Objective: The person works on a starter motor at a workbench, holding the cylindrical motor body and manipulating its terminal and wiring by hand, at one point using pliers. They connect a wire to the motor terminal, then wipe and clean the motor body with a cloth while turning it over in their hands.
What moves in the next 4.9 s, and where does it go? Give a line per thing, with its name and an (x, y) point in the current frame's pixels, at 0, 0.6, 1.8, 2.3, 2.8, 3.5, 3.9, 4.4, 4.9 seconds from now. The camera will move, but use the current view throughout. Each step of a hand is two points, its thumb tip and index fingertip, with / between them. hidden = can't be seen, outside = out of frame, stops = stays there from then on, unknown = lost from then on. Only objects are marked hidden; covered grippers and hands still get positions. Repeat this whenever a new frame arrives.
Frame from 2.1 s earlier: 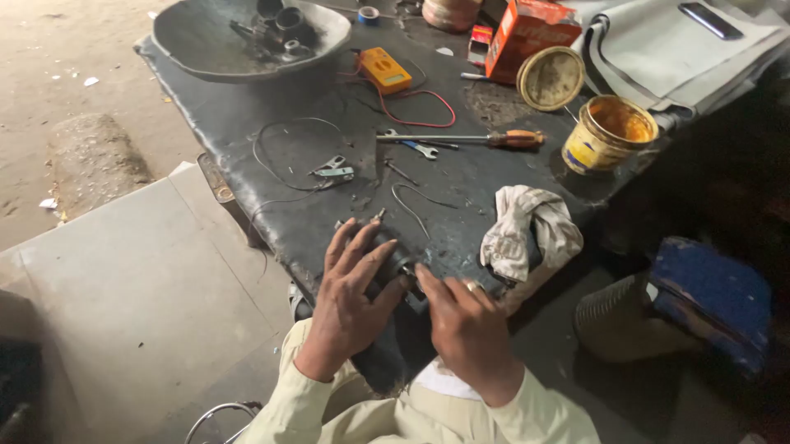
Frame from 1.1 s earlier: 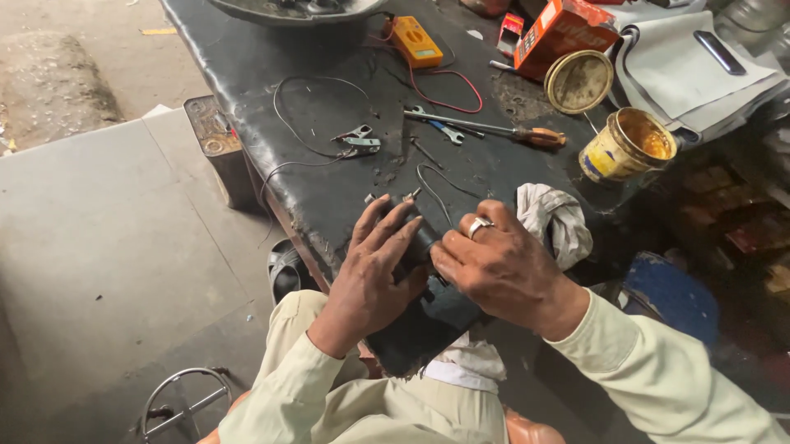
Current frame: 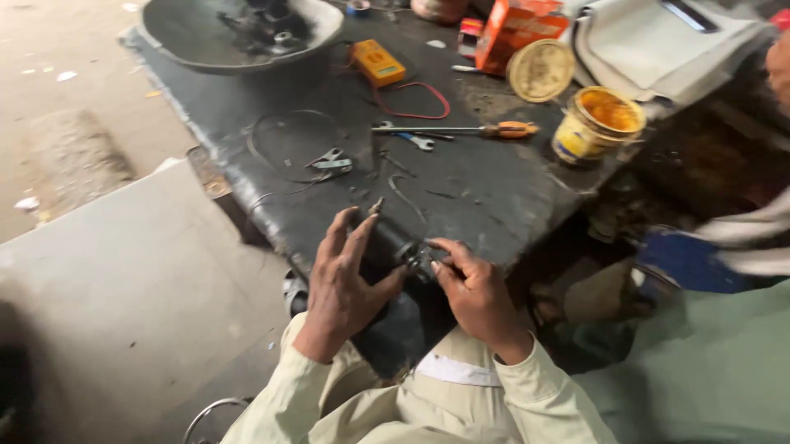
black cylindrical starter motor: (390, 243) (397, 237) (391, 230) (389, 230) (386, 228) (381, 227) stops
silver open-end wrench: (434, 253) (457, 242) (439, 222) (421, 234) (416, 236) (415, 231) (421, 232) (411, 236) (420, 229)
left hand: (400, 274)/(370, 215) (419, 270)/(365, 203) (410, 261)/(358, 185) (410, 260)/(361, 187) (406, 258)/(359, 190) (401, 257)/(355, 188) (398, 258)/(356, 190) stops
right hand: (436, 264)/(432, 242) (457, 250)/(456, 233) (446, 230)/(445, 215) (428, 241)/(423, 227) (421, 237)/(428, 237) (415, 234)/(421, 240) (428, 230)/(431, 251) (414, 243)/(411, 229) (421, 235)/(428, 239)

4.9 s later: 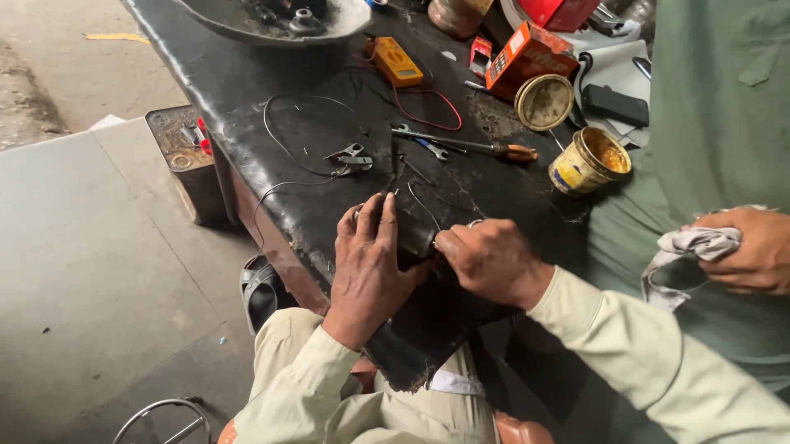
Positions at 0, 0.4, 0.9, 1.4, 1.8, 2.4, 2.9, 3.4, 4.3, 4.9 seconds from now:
silver open-end wrench: (442, 239) (445, 235) (448, 231) (459, 246) (459, 246) (459, 246) (459, 246) (459, 246) (459, 246) (448, 242)
dark-handled pliers: hidden hidden (475, 192) (465, 196) (483, 323) (501, 311) (474, 273) (466, 270) (459, 280) (494, 215)
left hand: (426, 263)/(387, 195) (427, 262)/(387, 192) (423, 266)/(391, 193) (420, 270)/(389, 181) (477, 337)/(476, 302) (491, 300)/(474, 295) (418, 265)/(414, 206) (415, 263)/(406, 207) (418, 261)/(413, 213) (417, 266)/(383, 195)
right hand: (447, 245)/(454, 250) (447, 236)/(449, 237) (459, 234)/(460, 228) (489, 215)/(489, 185) (485, 336)/(473, 315) (499, 368)/(493, 376) (510, 303)/(506, 285) (499, 305)/(501, 282) (481, 312)/(498, 323) (469, 254)/(464, 237)

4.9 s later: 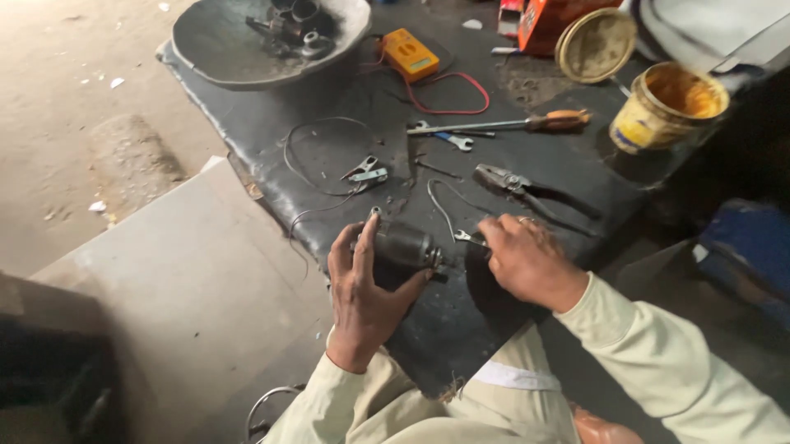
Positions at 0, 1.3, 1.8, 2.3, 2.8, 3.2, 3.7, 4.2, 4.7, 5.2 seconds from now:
black cylindrical starter motor: (400, 245) (407, 256) (399, 256) (392, 260) (401, 255) (399, 255) (399, 252) (393, 252) (406, 253) (406, 252)
silver open-end wrench: (470, 239) (467, 270) (463, 269) (469, 254) (436, 264) (431, 261) (436, 254) (465, 256) (447, 276) (453, 282)
left hand: (426, 276)/(371, 214) (437, 274)/(397, 229) (432, 283)/(363, 222) (420, 288)/(347, 228) (422, 281)/(378, 229) (421, 279)/(381, 238) (421, 276)/(381, 239) (416, 275)/(373, 232) (428, 280)/(394, 227) (426, 278)/(395, 227)
right hand: (495, 249)/(486, 231) (469, 277)/(461, 265) (468, 272)/(463, 262) (494, 236)/(474, 239) (448, 277)/(450, 266) (446, 269)/(447, 264) (460, 253)/(464, 252) (476, 256)/(484, 254) (461, 302)/(462, 286) (503, 255)/(506, 248)

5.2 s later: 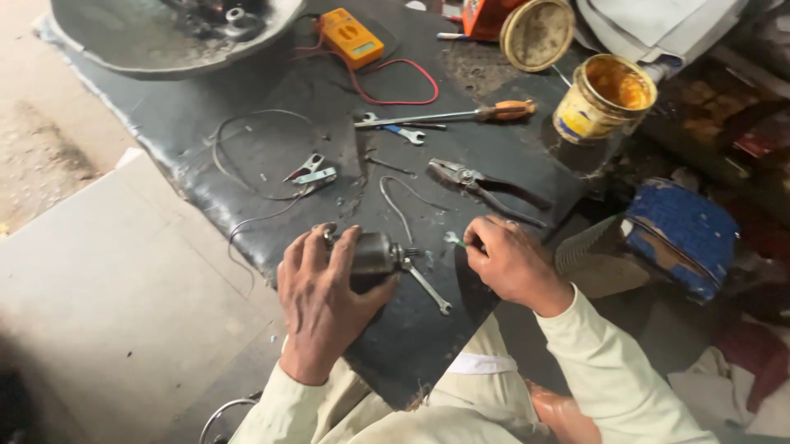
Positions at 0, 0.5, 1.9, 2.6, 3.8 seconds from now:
small green-banded wrench: (458, 241) hidden (423, 253) (401, 258) (406, 237)
right hand: (467, 248)/(469, 239) (426, 283)/(429, 269) (418, 252)/(419, 245) (406, 272)/(403, 264) (408, 224)/(404, 231)

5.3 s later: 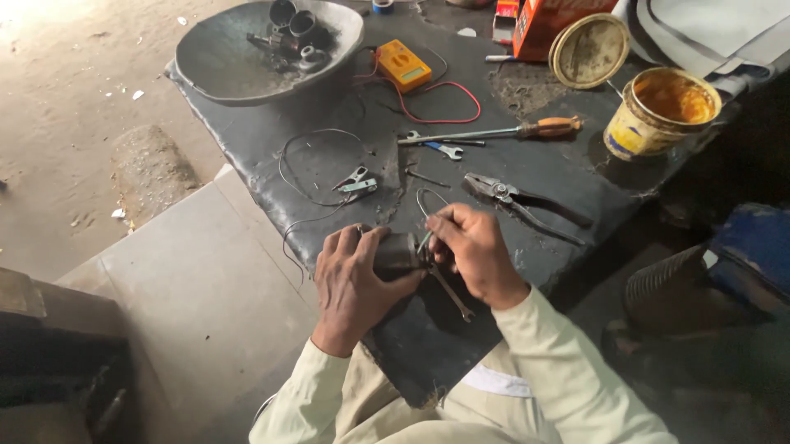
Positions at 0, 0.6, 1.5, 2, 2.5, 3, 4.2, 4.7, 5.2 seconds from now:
small green-banded wrench: (427, 239) (446, 247) (426, 263) (422, 259) (422, 241) (433, 254) (421, 243) (421, 236) (423, 234)
right hand: (432, 222)/(430, 232) (456, 243)/(452, 241) (434, 271)/(435, 263) (429, 256)/(426, 251) (425, 225)/(414, 215) (439, 258)/(436, 246) (426, 251)/(429, 247) (426, 234)/(430, 243) (427, 237)/(421, 228)

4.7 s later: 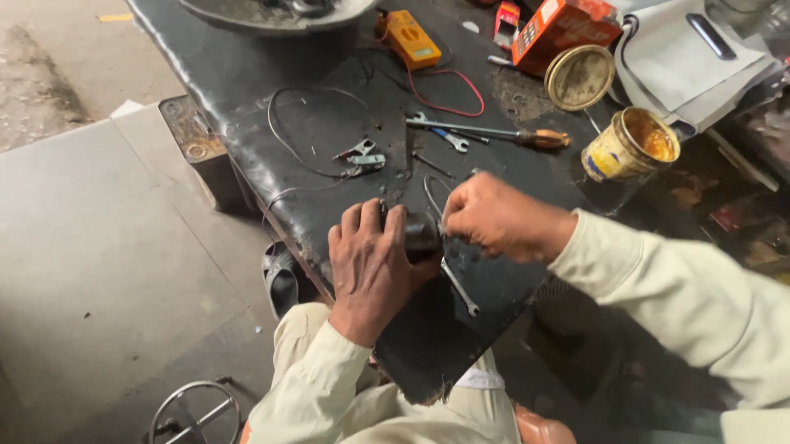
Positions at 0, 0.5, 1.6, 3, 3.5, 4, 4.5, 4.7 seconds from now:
small green-banded wrench: (442, 228) (448, 226) (456, 219) (462, 254) (458, 247) (451, 252) (449, 255) (447, 247)
right hand: (450, 226)/(449, 236) (452, 230)/(445, 219) (456, 213)/(452, 216) (467, 261)/(469, 253) (461, 254)/(461, 257) (457, 260)/(456, 267) (454, 264)/(454, 251) (448, 267)/(451, 252)

